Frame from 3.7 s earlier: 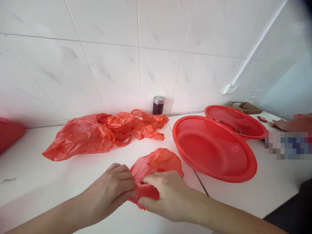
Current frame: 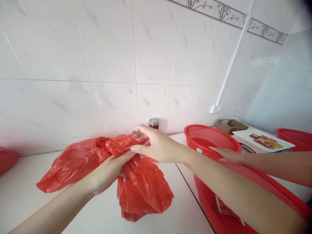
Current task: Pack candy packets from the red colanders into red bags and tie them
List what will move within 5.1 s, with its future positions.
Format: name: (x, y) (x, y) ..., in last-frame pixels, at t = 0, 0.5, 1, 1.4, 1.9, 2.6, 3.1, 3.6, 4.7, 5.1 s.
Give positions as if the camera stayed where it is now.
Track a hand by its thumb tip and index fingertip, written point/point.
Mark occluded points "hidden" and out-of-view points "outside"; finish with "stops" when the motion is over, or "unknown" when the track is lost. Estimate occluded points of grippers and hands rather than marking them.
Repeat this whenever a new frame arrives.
red plastic bag: (142, 185) (127, 187) (139, 208) (140, 204) (136, 203) (138, 213) (135, 215) (139, 215) (136, 210) (138, 198)
left hand: (137, 149)/(143, 154) (139, 167)/(138, 178) (131, 176)/(140, 175) (132, 175)/(140, 168) (116, 172)/(118, 182) (134, 176)/(131, 186) (137, 190)/(144, 190) (133, 189)/(136, 195) (130, 170)/(133, 186) (124, 179)/(121, 178)
right hand: (130, 151)/(129, 143) (136, 198)/(133, 195) (142, 174)/(138, 170) (141, 176)/(140, 178) (158, 177)/(155, 186) (156, 210)/(147, 187) (145, 210)/(145, 193) (156, 203)/(146, 194) (154, 178)/(154, 190) (157, 163)/(154, 170)

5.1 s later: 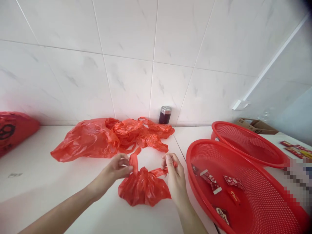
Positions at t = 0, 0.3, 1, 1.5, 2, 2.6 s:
red plastic bag: (144, 187) (158, 193) (136, 183) (147, 200) (142, 212) (145, 208)
left hand: (131, 164)/(128, 162) (148, 181)/(152, 179) (160, 201)/(166, 198) (153, 185)/(152, 189) (142, 197)/(146, 197) (148, 195)/(146, 187)
right hand: (168, 155)/(164, 161) (168, 159)/(164, 164) (159, 186)/(168, 166) (162, 188)/(156, 169) (162, 189)/(157, 178) (157, 187)/(154, 192)

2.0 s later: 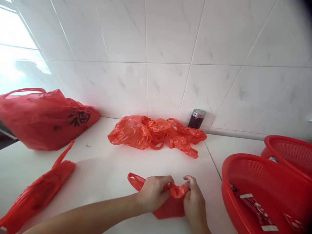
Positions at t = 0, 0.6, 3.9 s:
left hand: (170, 191)/(173, 192) (175, 191)/(173, 183) (132, 151)/(131, 151)
right hand: (188, 192)/(184, 179) (184, 187)/(181, 191) (181, 189)/(175, 185)

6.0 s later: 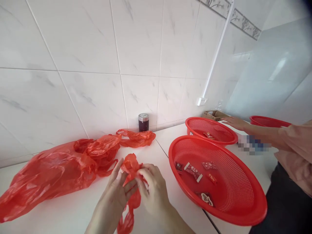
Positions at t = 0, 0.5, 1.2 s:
red plastic bag: (131, 185) (147, 169) (153, 175)
left hand: (122, 172)/(121, 159) (114, 178)/(110, 160) (124, 187)/(122, 177)
right hand: (139, 180)/(136, 172) (169, 158)/(175, 169) (174, 155)/(183, 162)

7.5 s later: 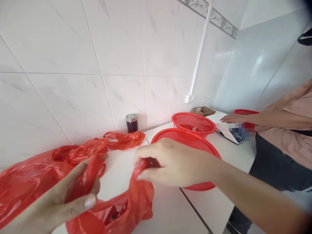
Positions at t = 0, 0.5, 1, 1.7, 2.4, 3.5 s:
red plastic bag: (119, 209) (123, 209) (112, 225) (110, 224) (121, 209) (125, 206)
right hand: (145, 178)/(147, 184) (120, 196)/(116, 181) (120, 184)/(110, 182) (132, 184)/(126, 187) (137, 179)/(133, 180) (142, 175)/(140, 177)

